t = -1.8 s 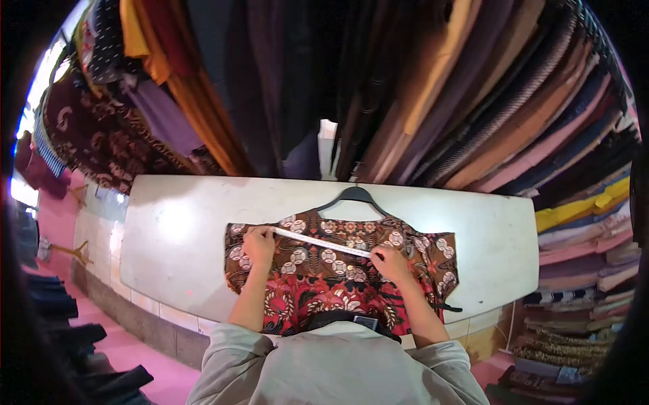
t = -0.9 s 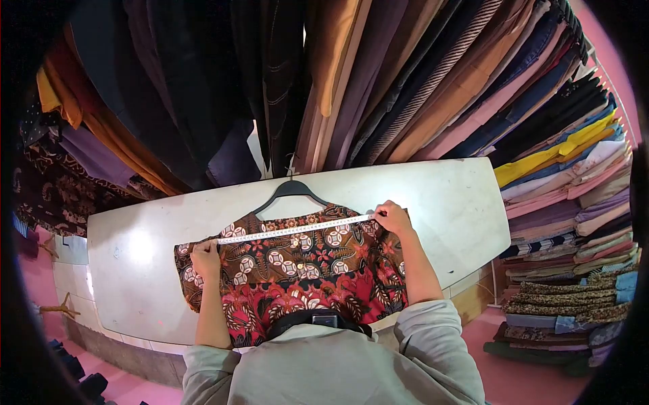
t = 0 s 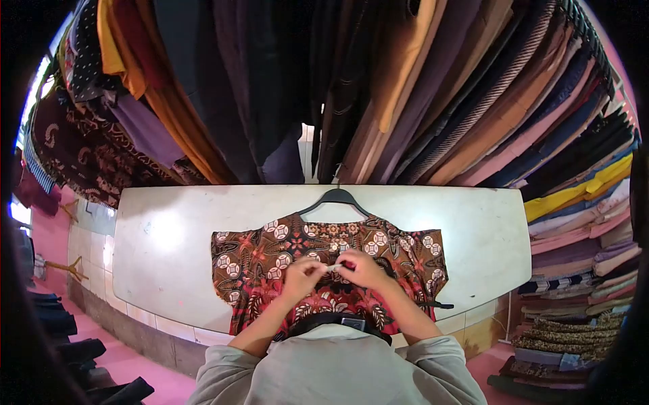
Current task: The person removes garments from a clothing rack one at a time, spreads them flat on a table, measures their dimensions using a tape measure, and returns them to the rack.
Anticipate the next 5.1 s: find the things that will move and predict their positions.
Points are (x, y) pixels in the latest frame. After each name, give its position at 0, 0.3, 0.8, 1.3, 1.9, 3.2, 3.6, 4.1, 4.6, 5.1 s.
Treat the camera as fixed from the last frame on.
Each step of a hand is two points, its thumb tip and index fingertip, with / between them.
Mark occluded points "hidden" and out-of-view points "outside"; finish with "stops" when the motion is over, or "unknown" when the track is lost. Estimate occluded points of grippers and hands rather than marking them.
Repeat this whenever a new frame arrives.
red and brown batik dress on black hanger: (330, 283) (330, 283) (330, 283) (330, 283) (330, 283) (330, 283) (332, 271) (332, 268) (326, 281) (327, 290)
retractable tape measure with black strap: (344, 266) (337, 270) (310, 260) (276, 259) (297, 214) (372, 221) (539, 333) (401, 294) (401, 266) (399, 260)
left hand: (323, 268)/(321, 267) (251, 246)/(248, 231) (239, 247)/(234, 235) (263, 261)/(266, 260) (249, 234)/(241, 238) (258, 245)/(245, 231) (297, 271)/(285, 246) (298, 283)/(278, 257) (299, 275)/(279, 243) (299, 272)/(277, 242)
right hand: (339, 270)/(340, 264) (329, 273)/(329, 269) (302, 263)/(302, 260) (267, 263)/(267, 258) (293, 214)/(297, 215) (359, 226)/(368, 210) (550, 324)/(548, 323) (392, 292)/(402, 271) (395, 268)/(402, 233) (392, 267)/(400, 230)

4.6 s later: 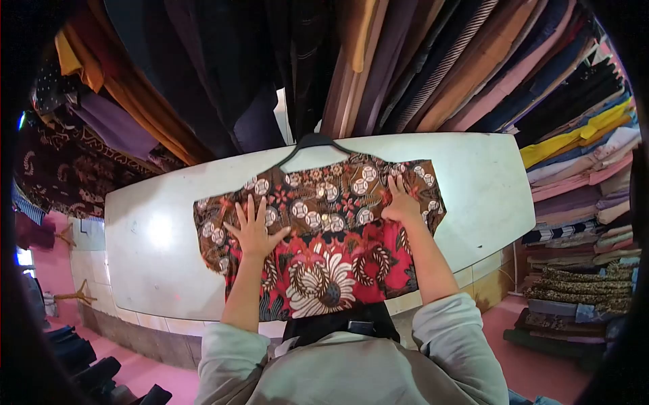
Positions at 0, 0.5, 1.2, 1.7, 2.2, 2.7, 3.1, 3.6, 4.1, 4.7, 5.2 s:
red and brown batik dress on black hanger: (319, 238) (324, 250) (330, 254) (329, 249) (336, 252) (343, 247) (329, 234) (328, 234) stops
retractable tape measure with black strap: (396, 211) (393, 205) (454, 282) (477, 307) (442, 305) (497, 277) (438, 235) (413, 236) (403, 174) (487, 199) (453, 256)
left hand: (287, 231)/(262, 199) (286, 228)/(259, 199) (249, 315)/(234, 307) (242, 328)/(238, 328) (240, 331)/(238, 332) (206, 315)/(207, 314) (258, 266)/(238, 250) (277, 244)/(262, 223) (274, 201)/(247, 179) (269, 200)/(244, 178) (292, 259)/(270, 239)
right hand: (389, 213)/(392, 175) (386, 212)/(390, 172) (448, 281)/(452, 280) (474, 302)/(474, 298) (440, 300)/(442, 298) (492, 273)/(492, 271) (430, 237)/(428, 211) (407, 229)/(403, 203) (397, 167)/(390, 147) (483, 186)/(482, 184) (461, 238)/(449, 241)

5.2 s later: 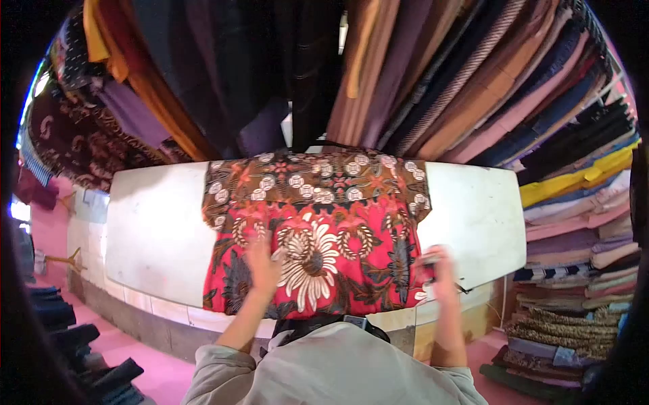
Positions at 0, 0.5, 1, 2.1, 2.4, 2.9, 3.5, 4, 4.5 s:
red and brown batik dress on black hanger: (316, 238) (316, 238) (316, 238) (316, 238) (316, 238) (316, 238) (313, 239) (317, 256) (365, 283)
retractable tape measure with black strap: (429, 269) (324, 272) (348, 258) (425, 231) (426, 230) (345, 257) (422, 295) (426, 310) (465, 329)
left hand: (284, 253)/(266, 232) (281, 266)/(279, 263) (214, 236)/(201, 233) (215, 232)/(203, 232) (213, 234)/(200, 231) (327, 257)/(323, 257) (215, 273)/(210, 273) (270, 204)/(260, 195) (302, 255)/(291, 247)
right hand: (438, 254)/(427, 254) (313, 278)/(318, 266) (342, 261)/(343, 257) (420, 231)/(421, 230) (419, 232)/(422, 229) (336, 265)/(347, 233) (417, 294)/(422, 293) (423, 308)/(427, 305) (492, 309)/(492, 304)

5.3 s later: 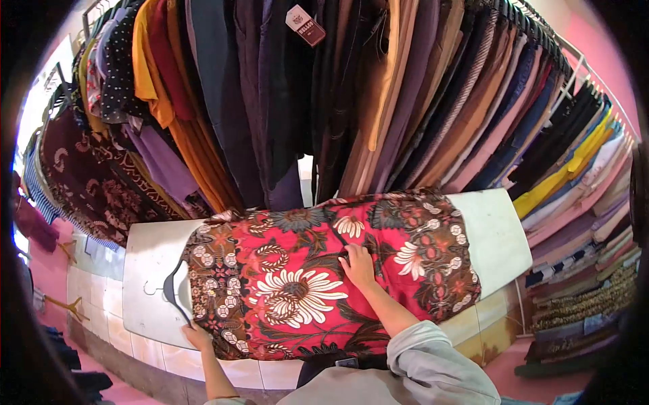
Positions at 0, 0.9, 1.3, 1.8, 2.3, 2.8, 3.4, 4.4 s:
red and brown batik dress on black hanger: (324, 278) (336, 276) (337, 275) (339, 281) (340, 274) (322, 269) stops
retractable tape measure with black strap: (348, 255) (335, 269) (335, 269) (335, 269) (335, 269) (335, 269) (332, 271) (306, 315)
left hand: (190, 320)/(190, 324) (207, 324)/(194, 312) (226, 314)/(206, 309) (260, 312)/(238, 309) (278, 330)/(257, 325) (285, 336)/(262, 329) (232, 355)/(219, 348) (234, 327)/(230, 316)
right hand: (342, 258)/(348, 246) (443, 292)/(454, 277) (434, 236)/(443, 223) (410, 222)/(417, 206) (481, 290)/(489, 286) (460, 283)/(472, 268) (335, 279)/(333, 260) (297, 319)/(299, 315)

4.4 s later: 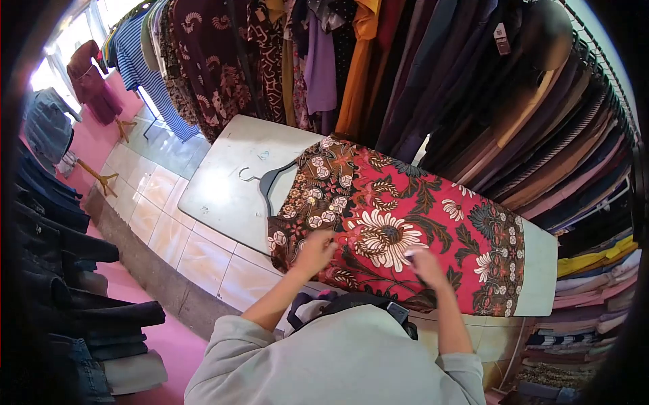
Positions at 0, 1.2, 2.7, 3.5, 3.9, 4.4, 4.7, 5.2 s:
retractable tape measure with black strap: (412, 257) (409, 259) (425, 268) (486, 285) (484, 286) (527, 294) stops
left hand: (335, 246)/(335, 234) (269, 218)/(266, 220) (388, 273)/(395, 258) (412, 273)/(413, 268) (471, 297)/(476, 287) (467, 292)/(473, 287) stops
right hand: (410, 256)/(408, 254) (407, 260)/(409, 258) (422, 267)/(423, 266) (481, 286)/(483, 286) (483, 285)/(484, 285) (519, 297)/(521, 297) stops

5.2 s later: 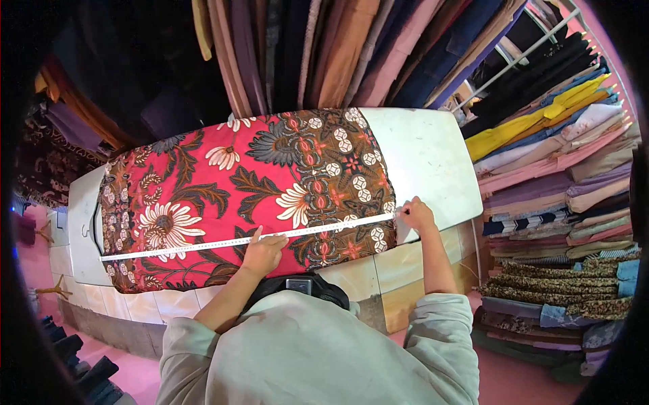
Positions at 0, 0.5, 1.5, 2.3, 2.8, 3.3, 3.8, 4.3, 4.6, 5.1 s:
red and brown batik dress on black hanger: (243, 197) (243, 197) (243, 197) (243, 197) (227, 200) (216, 205) (209, 215) (196, 268) (165, 314) (131, 319)
retractable tape measure with black strap: (405, 213) (328, 228) (531, 125) (408, 193) stops
left hand: (279, 250)/(286, 240) (255, 263)/(248, 240) unknown
right hand: (399, 215)/(405, 212) (324, 235)/(328, 224) (524, 119)/(534, 118) (337, 219)/(354, 201) (294, 232)/(313, 210) (219, 295)/(214, 277) (217, 341)/(227, 336) (179, 353)/(186, 352) (79, 313)/(82, 311) (61, 328)/(63, 328)

